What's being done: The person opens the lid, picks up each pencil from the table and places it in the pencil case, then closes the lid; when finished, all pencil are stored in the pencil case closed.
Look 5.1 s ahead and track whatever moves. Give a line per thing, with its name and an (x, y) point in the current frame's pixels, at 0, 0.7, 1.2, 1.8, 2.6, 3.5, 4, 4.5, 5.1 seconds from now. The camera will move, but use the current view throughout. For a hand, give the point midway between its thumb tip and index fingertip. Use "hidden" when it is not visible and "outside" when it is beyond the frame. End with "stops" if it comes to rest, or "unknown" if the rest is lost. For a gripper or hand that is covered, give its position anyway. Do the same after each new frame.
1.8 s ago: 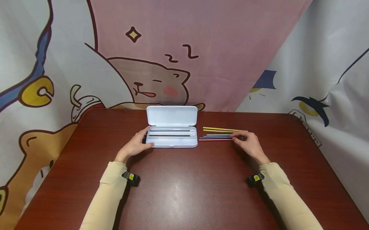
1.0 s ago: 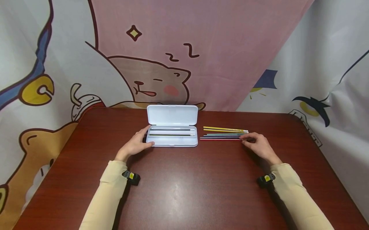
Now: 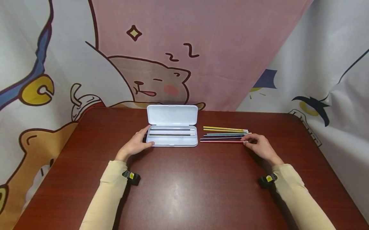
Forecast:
red pencil: (224, 142) (219, 138) (211, 134) (197, 131) (181, 131) (173, 133) stops
right hand: (247, 142) (243, 138) (235, 133) (221, 130) (203, 129) (195, 133) (201, 132) (212, 134) (226, 135)

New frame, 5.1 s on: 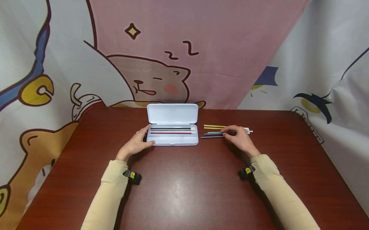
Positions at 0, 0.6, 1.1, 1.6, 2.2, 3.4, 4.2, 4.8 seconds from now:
dark blue pencil: (222, 137) (222, 137) (222, 137) (224, 137) (224, 136) (222, 133) (210, 131) (200, 129)
right hand: (227, 133) (241, 133) (247, 134) (249, 135) (248, 136) (246, 131) (235, 130) (224, 128)

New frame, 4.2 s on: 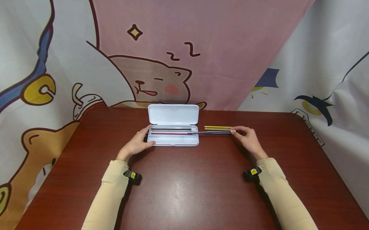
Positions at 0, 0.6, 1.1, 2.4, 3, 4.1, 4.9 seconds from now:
dark blue pencil: (211, 132) (200, 130) (190, 130) (174, 132) stops
right hand: (235, 131) (224, 129) (213, 129) (197, 129) (208, 129) (236, 129) (247, 131)

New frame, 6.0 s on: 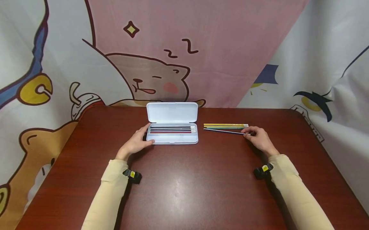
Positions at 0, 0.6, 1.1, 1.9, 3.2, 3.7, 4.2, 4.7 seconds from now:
dark blue pencil: (227, 132) (225, 134) (222, 132) (215, 130) (188, 128) (179, 129) (173, 129) (172, 130)
right hand: (248, 134) (246, 134) (244, 133) (236, 131) (208, 128) (199, 128) (193, 130) (193, 130)

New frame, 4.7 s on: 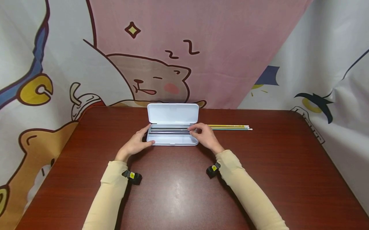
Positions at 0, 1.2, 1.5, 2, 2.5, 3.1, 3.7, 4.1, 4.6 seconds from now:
teal pencil: (229, 129) (229, 129) (229, 129) (229, 129) (230, 129) (233, 131) (228, 131) (222, 129) (210, 131)
right hand: (194, 131) (218, 131) (226, 129) (241, 126) (250, 128) (252, 132) (247, 133) (241, 131) (228, 132)

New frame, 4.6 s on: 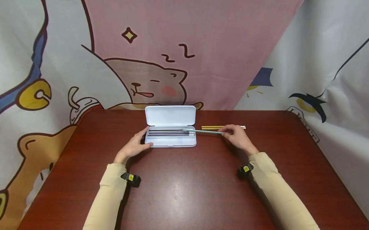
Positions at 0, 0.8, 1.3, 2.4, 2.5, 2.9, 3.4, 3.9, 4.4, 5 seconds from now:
teal pencil: (207, 132) (185, 133) (175, 133) (171, 133) stops
right hand: (225, 132) (204, 133) (195, 133) (205, 129) (209, 129) (220, 128) (234, 129) (244, 128) (246, 129) (243, 133)

